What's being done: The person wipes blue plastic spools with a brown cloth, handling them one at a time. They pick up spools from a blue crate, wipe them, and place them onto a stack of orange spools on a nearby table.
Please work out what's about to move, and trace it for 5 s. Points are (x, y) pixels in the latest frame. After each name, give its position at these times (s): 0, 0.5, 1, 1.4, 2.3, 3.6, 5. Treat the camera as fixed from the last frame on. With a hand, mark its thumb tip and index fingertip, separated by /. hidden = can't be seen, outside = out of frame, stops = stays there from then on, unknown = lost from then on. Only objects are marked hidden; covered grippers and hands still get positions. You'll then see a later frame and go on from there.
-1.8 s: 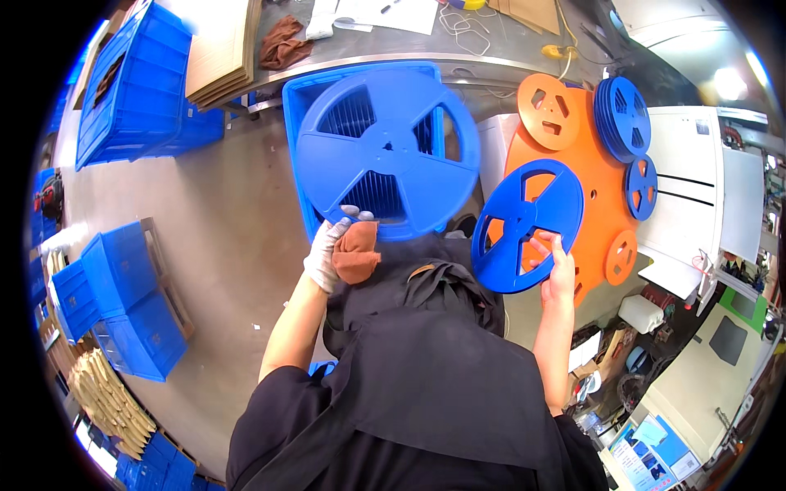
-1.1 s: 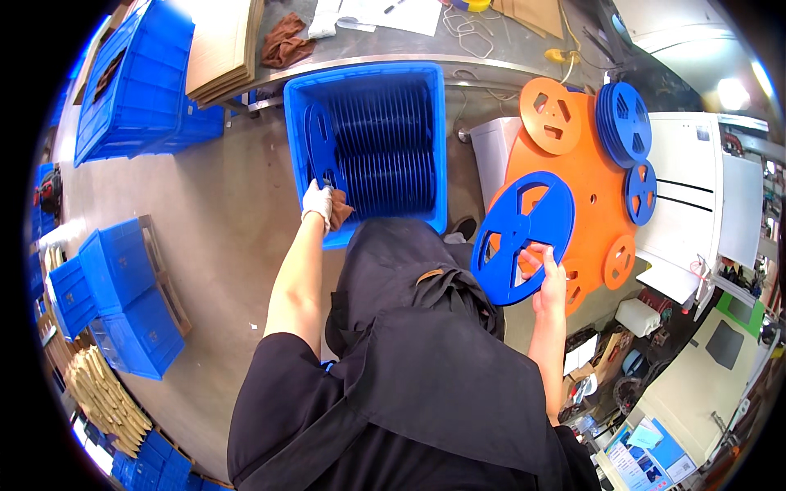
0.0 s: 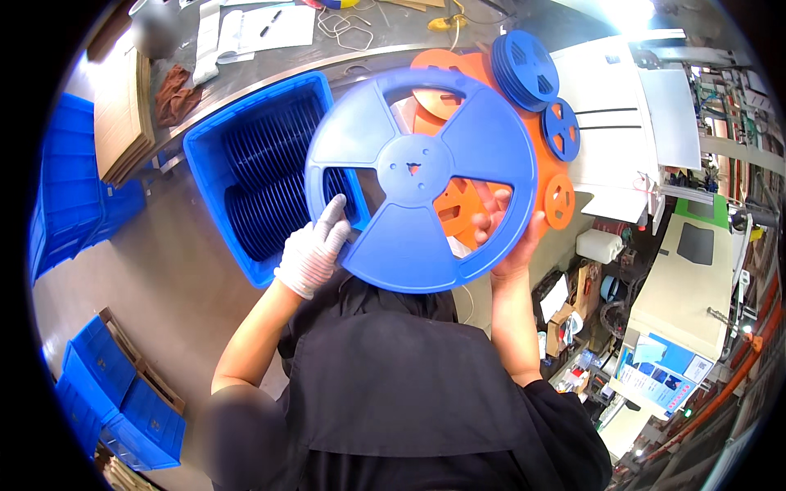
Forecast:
brown wiping cloth: hidden (307, 292) (293, 286) (257, 266) (273, 246) (338, 285) (335, 274)
blue plastic spool: (418, 176) (350, 169) (291, 178) (219, 212) (240, 196) hidden hidden
blue plastic spool: (531, 68) (531, 68) (531, 68) (531, 68) (531, 68) (529, 68) (533, 92)
left hand: (346, 239)/(345, 225) (297, 248)/(309, 248) (272, 250)/(275, 248) (235, 246)/(238, 244) (267, 220)/(250, 219) (333, 264)/(322, 258) (335, 254)/(323, 247)
right hand: (543, 210)/(502, 192) (532, 203)/(506, 186) (409, 252)/(421, 228) (410, 250)/(420, 244) (445, 251)/(455, 249) (492, 71)/(502, 68) (497, 118)/(500, 111)

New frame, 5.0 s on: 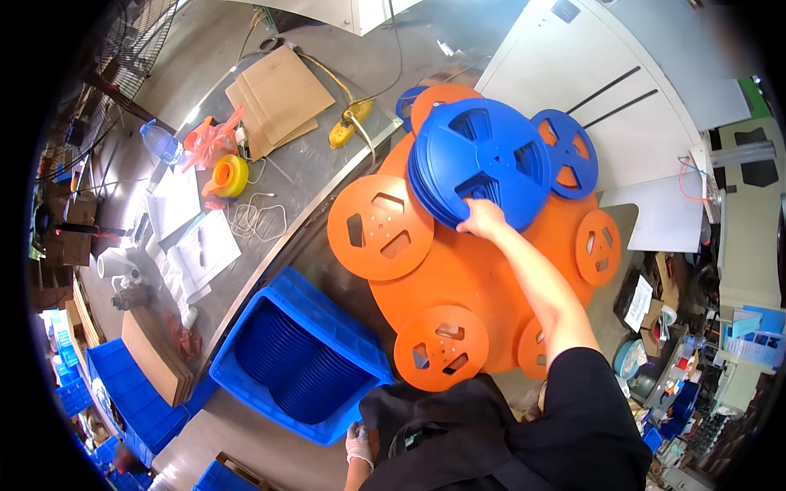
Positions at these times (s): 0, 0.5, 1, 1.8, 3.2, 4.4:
brown wiping cloth: (372, 442) (348, 450) hidden hidden (312, 448) outside
blue plastic spool: (489, 161) (463, 339) (453, 345) (453, 351) (379, 456) outside
left hand: (365, 428)/(356, 421) (340, 436)/(334, 428) (325, 440)/(319, 428) (320, 438)/(317, 429) (291, 442)/(288, 430) outside/(355, 489)
right hand: (461, 230)/(462, 211) (445, 392)/(448, 379) (436, 391)/(435, 384) (426, 397)/(428, 381) (503, 482)/outside (487, 486)/outside

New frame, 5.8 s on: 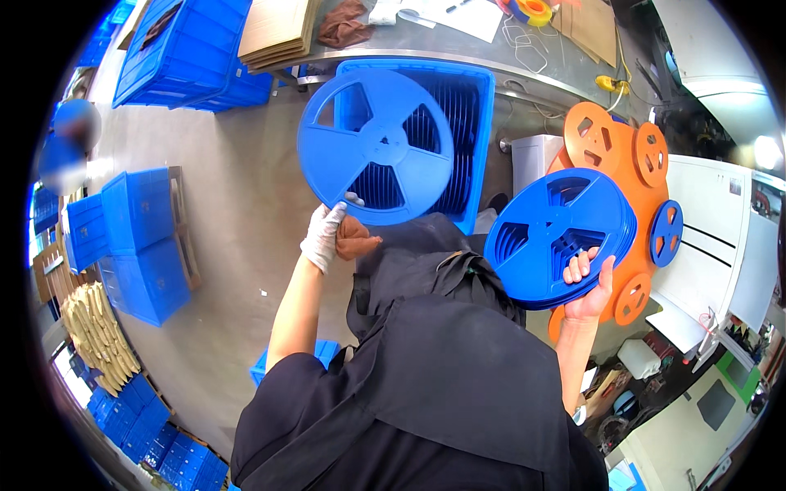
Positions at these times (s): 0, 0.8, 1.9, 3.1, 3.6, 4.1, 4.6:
brown wiping cloth: (355, 239) (356, 191) (419, 186) (353, 234) (353, 189) (362, 185) (393, 177)
blue plastic spool: (378, 145) (356, 135) hidden hidden hidden hidden hidden
blue plastic spool: (555, 233) (554, 248) (573, 219) (392, 148) (344, 126) (357, 134) hidden
blue plastic spool: hidden hidden hidden (508, 236) (503, 233) (520, 244) (527, 220)
left hand: (344, 204)/(351, 198) (350, 159)/(350, 161) (456, 223)/(480, 218) (349, 208)/(353, 201) (344, 164)/(343, 159) (358, 171)/(346, 152) (425, 214)/(453, 212)
right hand: (614, 257)/(593, 253) (603, 277)/(583, 275) (653, 307)/(629, 300) (579, 268)/(546, 266) (567, 278)/(532, 273) (584, 302)/(551, 291) (612, 316)/(585, 312)

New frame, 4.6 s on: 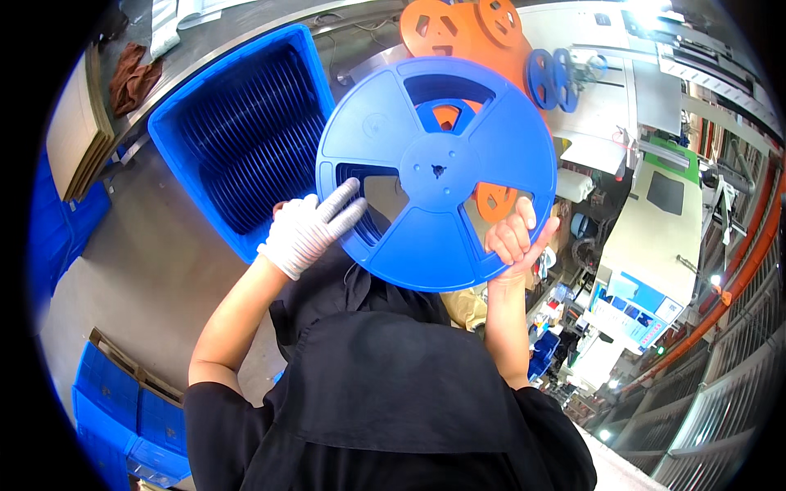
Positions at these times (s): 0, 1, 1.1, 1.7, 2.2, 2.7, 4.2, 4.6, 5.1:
brown wiping cloth: (279, 210) (278, 284) (277, 284) (233, 250) (234, 231) hidden (274, 291) (262, 280) (242, 247)
blue plastic spool: (436, 172) (304, 153) (302, 152) (181, 187) (187, 174) hidden hidden hidden hidden
blue plastic spool: hidden (440, 188) (437, 186) (420, 188) (423, 189) (434, 178) (289, 156) (236, 178) (187, 193)
blue plastic spool: hidden hidden hidden hidden hidden hidden (433, 184) (408, 186) (409, 189)
left hand: (332, 221)/(356, 202) (261, 248)/(273, 240) (260, 249)/(272, 241) (208, 235)/(208, 230) (213, 211)/(211, 207) (264, 221)/(254, 188) (257, 259)/(264, 246) (240, 254)/(245, 246) (213, 230)/(212, 229)
right hand: (560, 218)/(533, 225) (521, 192)/(480, 187) (517, 189)/(476, 186) (501, 189)/(465, 188) (505, 196)/(468, 193) (515, 194)/(478, 171) (478, 185)/(460, 181) (460, 180)/(437, 185) (461, 184)/(436, 190)

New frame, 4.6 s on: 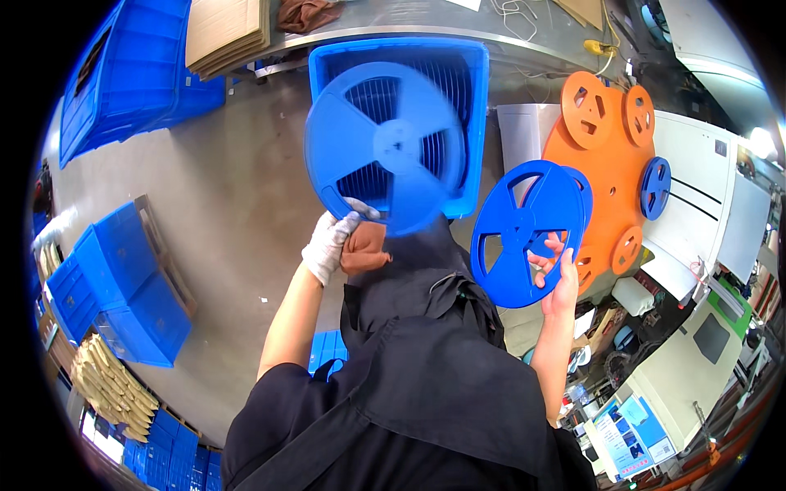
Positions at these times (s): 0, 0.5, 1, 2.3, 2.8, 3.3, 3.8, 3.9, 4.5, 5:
brown wiping cloth: (365, 248) (348, 209) (338, 200) (439, 179) (458, 241) hidden hidden hidden hidden hidden
blue plastic spool: (388, 147) (321, 135) (327, 141) hidden hidden hidden hidden hidden hidden hidden
blue plastic spool: (527, 233) (526, 236) (525, 237) (535, 220) (550, 216) (480, 216) (495, 248) (497, 247) (426, 215) (263, 199)
blue plastic spool: (581, 190) (581, 190) (581, 190) (581, 190) (581, 190) (568, 216) (622, 230) (633, 253) (572, 228) (434, 180)
left hand: (359, 214)/(364, 210) (329, 180)/(328, 178) (335, 175)/(316, 160) (498, 203)/(519, 181) (503, 222)/(493, 178) (486, 230)/(480, 231) (500, 263)/(496, 257) (500, 263)/(500, 256) (424, 250)/(432, 230) (282, 221)/(286, 192)
right hand: (571, 248)/(550, 244) (571, 252)/(547, 248) (573, 256)/(548, 250) (600, 296)/(582, 293) (578, 277)/(556, 255) (512, 227)/(531, 219) (601, 259)/(599, 255) (625, 286)/(623, 275) (588, 288)/(591, 276) (539, 254)/(522, 237)

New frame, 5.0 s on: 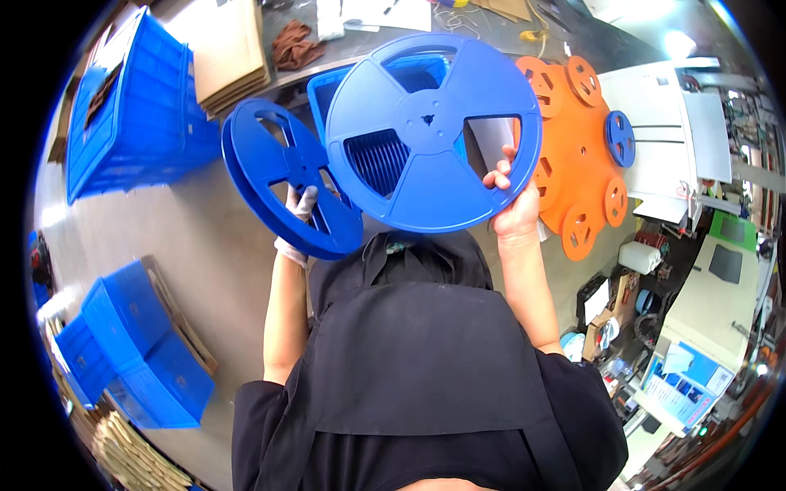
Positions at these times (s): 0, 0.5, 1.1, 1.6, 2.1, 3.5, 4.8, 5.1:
blue plastic spool: (295, 176) (269, 195) (288, 166) (319, 165) (340, 178) (299, 226) (313, 138) (317, 143)
blue plastic spool: (431, 128) (495, 73) (439, 75) (319, 155) (336, 165) (309, 213) (335, 135) hidden
left hand: (315, 187)/(312, 173) (261, 228)/(307, 191) (297, 190)/(343, 156) (331, 187)/(376, 168) (336, 178)/(360, 160) (324, 235)/(325, 232) (325, 141)/(325, 142) (320, 146)/(326, 150)
right hand: (525, 160)/(507, 149) (580, 139)/(565, 115) (448, 170)/(448, 115) (307, 305)/(279, 254) (429, 213)/(434, 181) (383, 144)/(378, 126) (340, 138)/(332, 117) unknown

